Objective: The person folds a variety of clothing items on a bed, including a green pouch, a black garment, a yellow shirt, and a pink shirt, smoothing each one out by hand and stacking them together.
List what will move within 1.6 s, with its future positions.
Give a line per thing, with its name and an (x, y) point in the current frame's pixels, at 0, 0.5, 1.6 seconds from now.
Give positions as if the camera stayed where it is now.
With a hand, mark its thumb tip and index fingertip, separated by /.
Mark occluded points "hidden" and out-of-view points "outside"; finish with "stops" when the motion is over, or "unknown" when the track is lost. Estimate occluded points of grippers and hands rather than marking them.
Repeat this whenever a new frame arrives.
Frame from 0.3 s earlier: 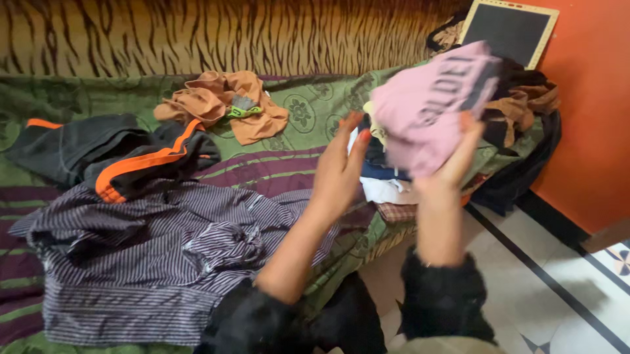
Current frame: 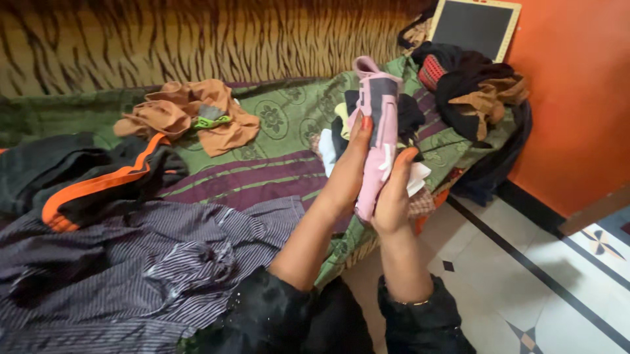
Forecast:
folded pink printed shirt: (378, 133) (400, 87) (384, 115)
left hand: (362, 122)/(372, 106) (367, 85)/(401, 79) (368, 150)/(358, 123)
right hand: (412, 149)/(375, 116) (389, 85)/(384, 71) (371, 117)/(369, 103)

